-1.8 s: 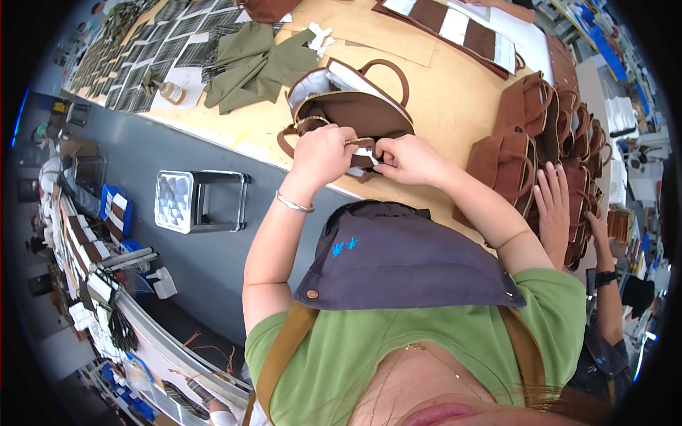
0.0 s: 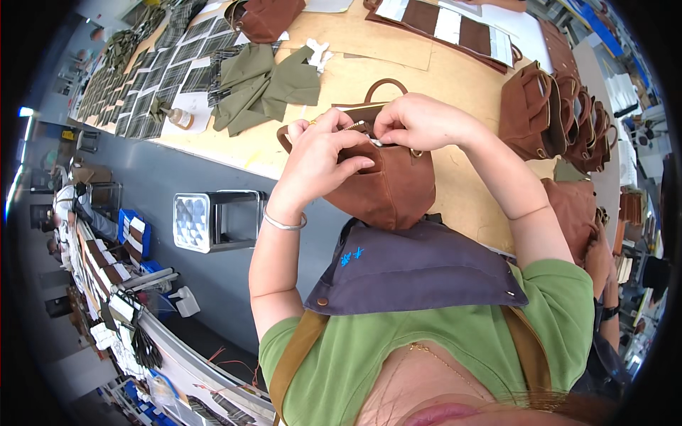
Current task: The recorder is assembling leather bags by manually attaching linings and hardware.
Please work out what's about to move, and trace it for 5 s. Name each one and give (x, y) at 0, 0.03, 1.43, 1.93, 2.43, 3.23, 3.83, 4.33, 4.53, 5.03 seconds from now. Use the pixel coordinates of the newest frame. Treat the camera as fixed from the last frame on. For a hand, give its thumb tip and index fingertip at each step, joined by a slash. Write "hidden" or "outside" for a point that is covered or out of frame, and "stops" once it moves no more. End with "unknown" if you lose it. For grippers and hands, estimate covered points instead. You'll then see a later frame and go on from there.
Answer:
left hand: (367, 165)/(363, 152) (368, 165)/(363, 152) (364, 161)/(356, 153) (363, 162)/(356, 154) (363, 162)/(356, 156) (359, 146)/(350, 145) (361, 144)/(349, 145) (362, 144)/(351, 144) (361, 143)/(350, 143) (359, 143)/(357, 139)

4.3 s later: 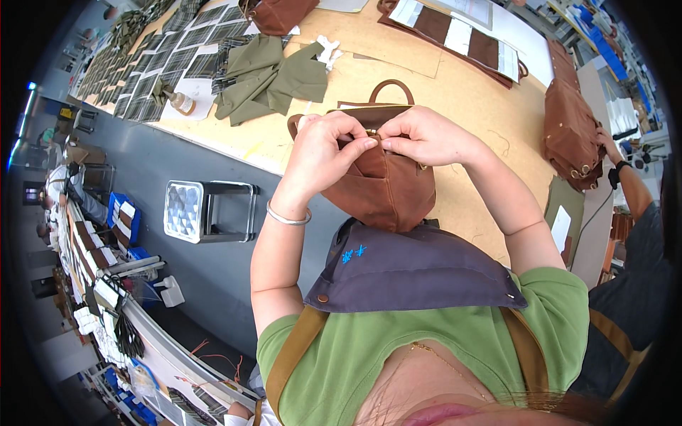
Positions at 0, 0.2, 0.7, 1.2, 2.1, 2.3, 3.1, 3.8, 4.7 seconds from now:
brown handbag with zippered lining: (379, 173) (379, 173) (380, 173) (383, 173) (384, 172) (384, 171) (392, 171) stops
left hand: (371, 144)/(359, 143) (370, 143)/(358, 141) (367, 142)/(365, 139) (361, 146)/(360, 144) (369, 143)/(370, 143) (373, 146)/(375, 146) (383, 169)/(380, 153) (387, 176)/(397, 159) (380, 164)/(380, 157)
right hand: (389, 148)/(396, 150) (388, 147)/(396, 149) (388, 149)/(391, 149) (383, 164)/(390, 161) (383, 159)/(390, 158) (394, 164)/(402, 145) (413, 172)/(410, 153) (405, 152)/(408, 159) (412, 153)/(404, 153)

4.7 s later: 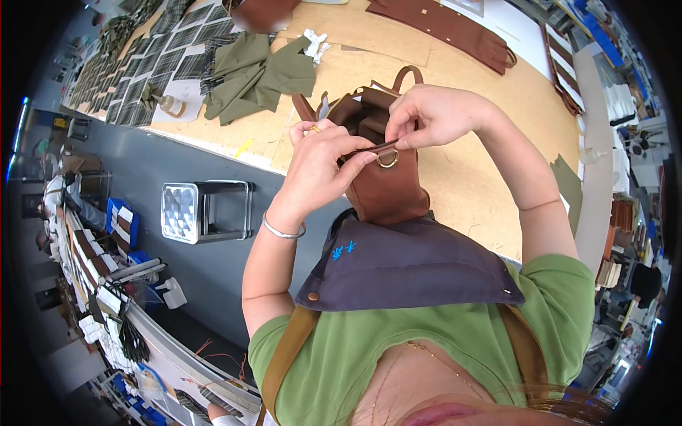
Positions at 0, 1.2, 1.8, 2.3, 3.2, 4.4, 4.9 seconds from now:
brown handbag with zippered lining: (380, 162) (377, 165) (376, 164) (375, 163) (384, 136) (384, 129) (379, 167)
left hand: (368, 158)/(369, 150) (359, 169)/(354, 162) (367, 169)/(361, 163) (343, 174)/(354, 140) (350, 191)/(354, 147) (396, 200)/(396, 189) (373, 159)/(367, 151)
right hand: (401, 145)/(394, 145) (390, 158)/(392, 155) (390, 160)/(387, 154) (384, 171)/(386, 155) (411, 122)/(403, 102) (390, 153)/(396, 151) (380, 120)/(382, 117)

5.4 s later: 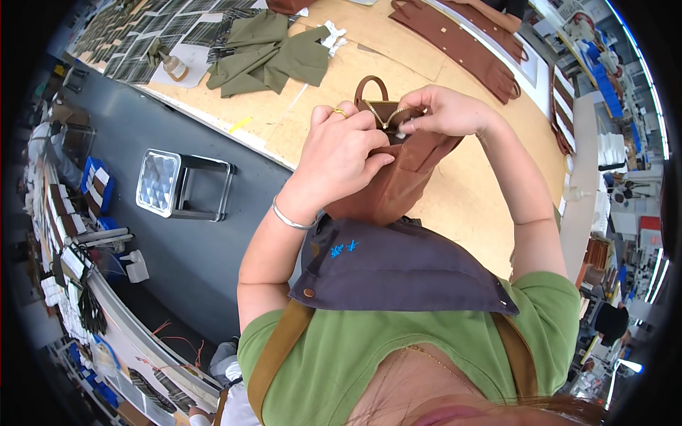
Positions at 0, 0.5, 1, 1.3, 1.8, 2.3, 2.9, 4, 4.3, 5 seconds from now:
brown handbag with zippered lining: (390, 165) (391, 166) (392, 168) (391, 169) (391, 169) (389, 169) (376, 169) (366, 158) stops
left hand: (385, 161)/(379, 151) (389, 158)/(384, 151) (396, 160)/(391, 153) (395, 160)/(388, 156) (395, 159)/(387, 154) (396, 160)/(387, 155) (386, 169)/(387, 148) (371, 145)/(378, 144) (373, 144)/(377, 144) (379, 125)/(375, 114)
right hand: (403, 128)/(399, 129) (403, 138)/(399, 142) (418, 141)/(404, 144) (420, 142)/(401, 145) (421, 141)/(411, 146) (411, 157)/(403, 151) (411, 159)/(408, 153) (402, 150)/(405, 136) (398, 154)/(403, 138) (396, 134)/(398, 115)

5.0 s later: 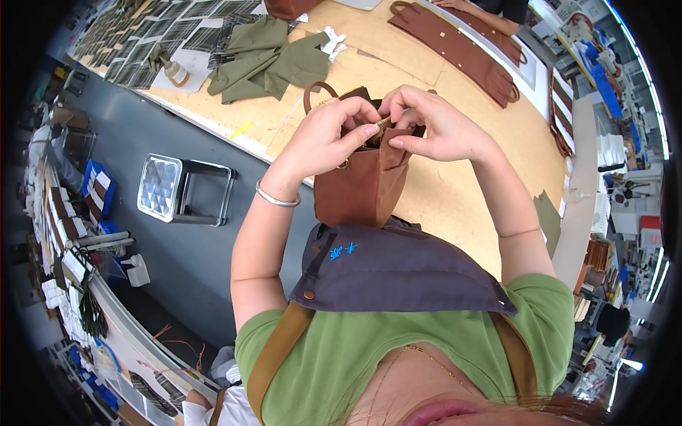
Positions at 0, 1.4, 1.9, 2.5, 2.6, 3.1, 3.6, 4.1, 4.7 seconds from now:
brown handbag with zippered lining: (364, 164) (367, 164) (366, 162) (370, 164) (370, 165) (359, 165) (358, 164) (360, 164) (368, 142)
left hand: (378, 132)/(374, 121) (377, 125)/(373, 123) (372, 130)/(369, 117) (389, 150)/(382, 144) (387, 149)/(380, 144) (370, 126)/(371, 127) (375, 124)/(373, 126) (370, 121)/(371, 115) (312, 130)/(322, 122)
right hand: (395, 141)/(397, 121) (391, 134)/(396, 115) (392, 130)/(388, 102) (397, 132)/(391, 107) (394, 133)/(390, 109) (390, 131)/(394, 125) (389, 129)/(393, 126) (390, 126)/(388, 99) (415, 127)/(402, 95)

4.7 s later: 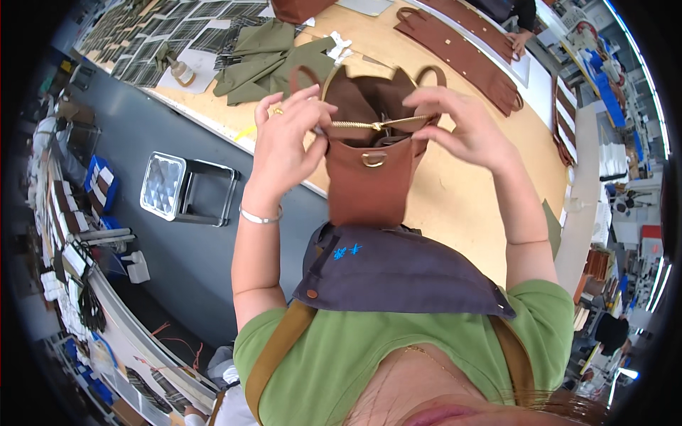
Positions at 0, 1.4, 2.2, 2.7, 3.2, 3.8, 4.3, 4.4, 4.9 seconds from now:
brown handbag with zippered lining: (372, 149) (366, 134) (387, 171) stops
left hand: (317, 135)/(327, 127) (368, 169)/(367, 162) (375, 155)/(373, 146) (379, 157)/(374, 147) (380, 156)/(373, 145) (379, 158)/(368, 146) (379, 158)/(371, 146) (378, 159)/(370, 147) (372, 146)/(368, 136)
right hand: (418, 135)/(407, 103) (392, 164)/(391, 159) (400, 152)/(399, 153) (406, 154)/(402, 157) (406, 157)/(401, 158) (402, 157)/(398, 159) (402, 159)/(399, 162) (401, 160)/(399, 162) (394, 164)/(401, 163)

